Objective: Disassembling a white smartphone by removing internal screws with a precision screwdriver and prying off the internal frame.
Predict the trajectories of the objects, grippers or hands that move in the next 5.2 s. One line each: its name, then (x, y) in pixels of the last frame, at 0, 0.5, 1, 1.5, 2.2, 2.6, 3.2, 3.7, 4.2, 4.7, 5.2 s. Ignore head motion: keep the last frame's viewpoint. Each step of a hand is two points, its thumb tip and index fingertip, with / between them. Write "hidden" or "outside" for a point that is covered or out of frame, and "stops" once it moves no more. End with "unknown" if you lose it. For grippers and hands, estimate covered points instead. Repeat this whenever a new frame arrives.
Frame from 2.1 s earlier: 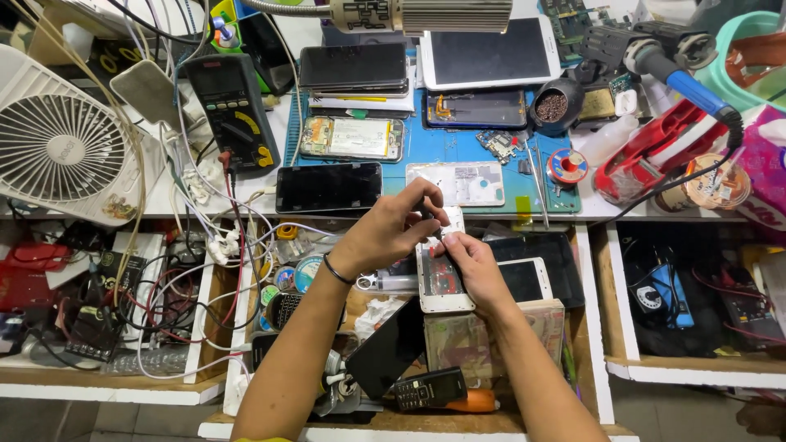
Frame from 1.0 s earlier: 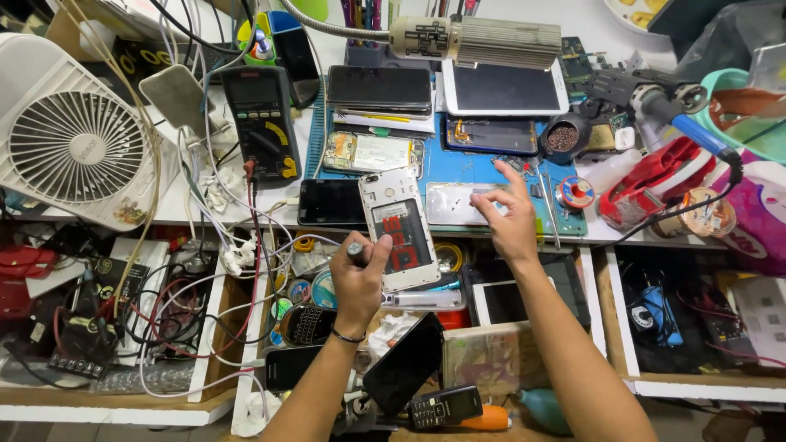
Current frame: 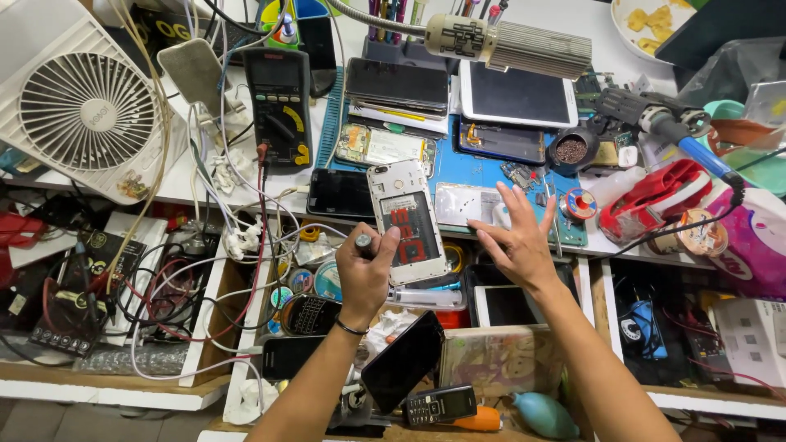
white smartphone with exposed battery: (408, 223) (407, 222) (417, 227) (496, 268) (497, 270) (511, 266) (528, 248) (533, 246) (510, 274) (506, 270) (492, 276)
dark precision screwdriver: (364, 244) (364, 244) (375, 249) (409, 257) (482, 250) (472, 260) (438, 253) (451, 264) (452, 195) (460, 225) (462, 250)
left hand: (396, 229)/(380, 259) (394, 228)/(379, 259) (409, 236)/(390, 266) (433, 249)/(422, 256) (503, 243)/(495, 241) (493, 247)/(483, 255) (466, 250)/(447, 267) (482, 272)/(458, 275) (487, 222)/(461, 217) (460, 217)/(445, 197) (472, 244)/(457, 254)
right hand: (479, 232)/(470, 224) (468, 229)/(455, 218) (513, 227)/(513, 241) (501, 259)/(494, 241) (503, 262)/(502, 242) (515, 263)/(514, 242) (595, 278)/(546, 229) (593, 280)/(548, 231) (567, 264)/(484, 267) (508, 264)/(492, 239) (489, 271)/(479, 256)

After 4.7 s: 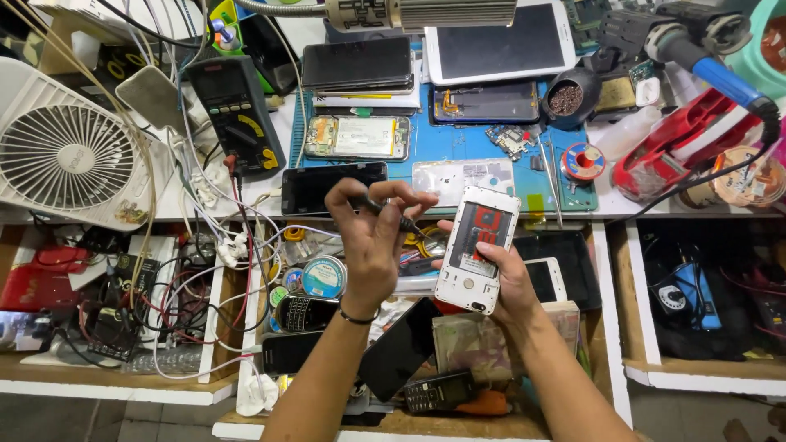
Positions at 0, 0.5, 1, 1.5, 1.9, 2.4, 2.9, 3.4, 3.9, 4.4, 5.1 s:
white smartphone with exposed battery: (478, 250) (463, 258) (458, 257) (485, 241) (486, 241) (480, 234) (478, 236) (477, 236) (481, 233) (477, 238) (476, 238)
dark precision screwdriver: (391, 215) (401, 241) (404, 241) hidden hidden hidden hidden hidden hidden (472, 187) hidden
left hand: (391, 206)/(367, 187) (413, 232)/(395, 246) (432, 227)/(417, 222) (462, 226)/(479, 217) (481, 208)/(509, 197) (471, 206)/(496, 196) (465, 209)/(487, 197) (490, 208)/(500, 189) (499, 192)/(490, 180) (506, 197)/(473, 177) (488, 193)/(476, 175)
right hand: (477, 244)/(461, 217) (458, 253)/(448, 238) (454, 252)/(449, 240) (482, 232)/(476, 219) (485, 233)/(481, 222) (477, 230)/(477, 218) stops

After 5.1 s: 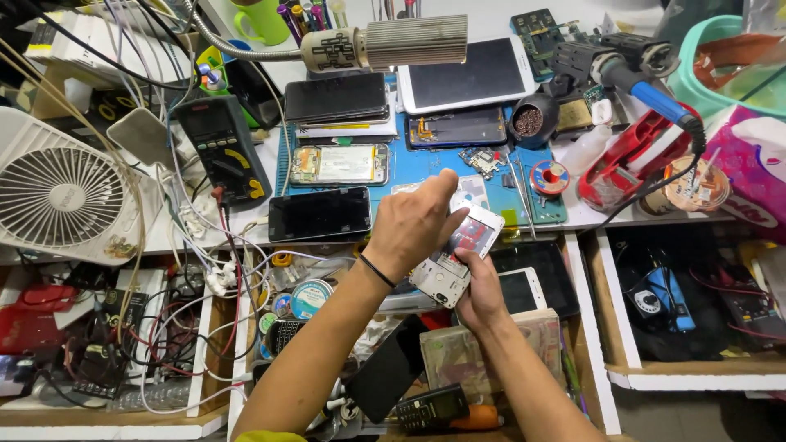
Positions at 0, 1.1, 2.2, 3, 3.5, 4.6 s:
dark precision screwdriver: hidden (409, 196) (447, 217) (404, 180) (432, 193) hidden
left hand: (462, 211)/(449, 195) (424, 199)/(421, 189) (450, 224)/(441, 224) (410, 188)/(417, 166) (448, 191)/(452, 179) (459, 202)/(452, 193)
right hand: (458, 246)/(457, 237) (456, 250)/(449, 222) (460, 247)/(459, 237) (460, 252)/(450, 223) (457, 248)/(449, 233) (452, 247)/(454, 229)

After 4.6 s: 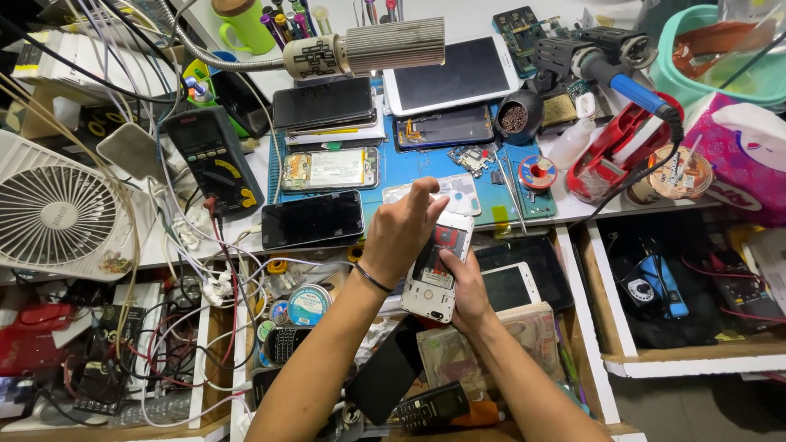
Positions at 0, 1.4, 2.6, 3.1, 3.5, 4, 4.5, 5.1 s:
white smartphone with exposed battery: (438, 265) (444, 262) (443, 262) (443, 262) (444, 260) (447, 258) (444, 267) (455, 262)
dark precision screwdriver: hidden (432, 198) hidden hidden hidden (388, 197) (401, 224) (360, 208)
left hand: (445, 203)/(437, 193) (447, 202)/(438, 189) (447, 213)/(438, 179) (439, 208)/(434, 178) (433, 203)/(443, 183) (392, 192)/(371, 183) (407, 218)/(384, 206) (376, 207)/(364, 193)
right hand: (442, 247)/(443, 229) (448, 245)/(448, 232) (449, 248)/(452, 234) (446, 245)/(448, 229) (446, 244)/(447, 229) (450, 246)/(460, 218) (464, 243)/(431, 243) (478, 236)/(469, 251)

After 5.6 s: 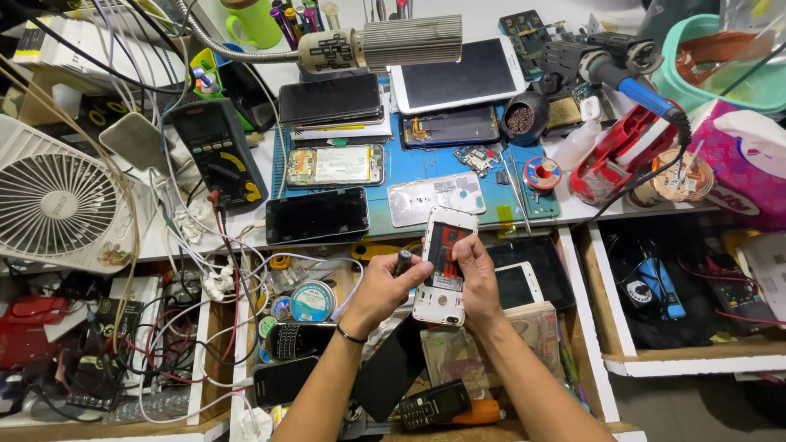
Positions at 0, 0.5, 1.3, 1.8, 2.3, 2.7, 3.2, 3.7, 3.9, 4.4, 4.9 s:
white smartphone with exposed battery: (446, 266) (363, 223) (437, 265) stops
dark precision screwdriver: (403, 263) (318, 243) (397, 265) (351, 219) (394, 221) (399, 213) (402, 214) (426, 203) (432, 201) (441, 198) (436, 195)
left hand: (432, 264)/(429, 271) (342, 232)/(349, 247) (420, 265)/(412, 283) (361, 214)/(354, 208) (414, 222)/(405, 216) (417, 211)/(411, 206) (422, 210)/(414, 207) (430, 211)/(439, 196) (430, 210)/(443, 195) (434, 206)/(454, 194) (441, 203)/(459, 196)
right hand: (465, 244)/(462, 258) (438, 222)/(441, 218) (441, 245)/(435, 229) (452, 244)/(448, 228) stops

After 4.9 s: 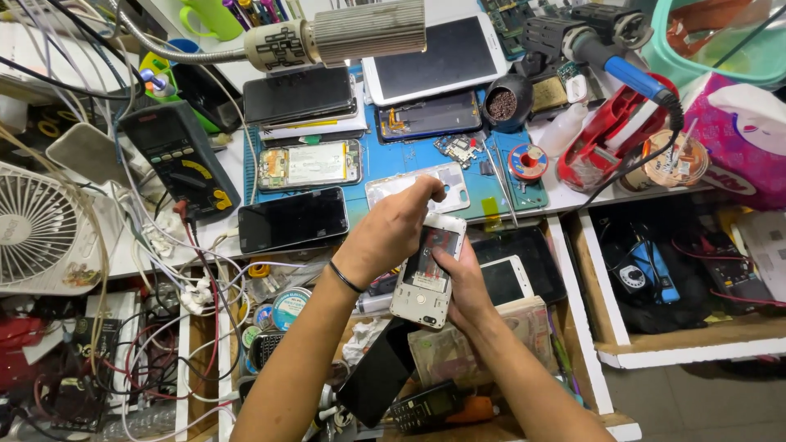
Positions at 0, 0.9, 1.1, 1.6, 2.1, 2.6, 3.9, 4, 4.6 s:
left hand: (420, 208)/(438, 199) (425, 190)/(403, 184) (439, 200)/(415, 189) (438, 205)/(417, 183) (437, 205)/(418, 181) (415, 199)/(419, 182) (415, 210)/(414, 215) stops

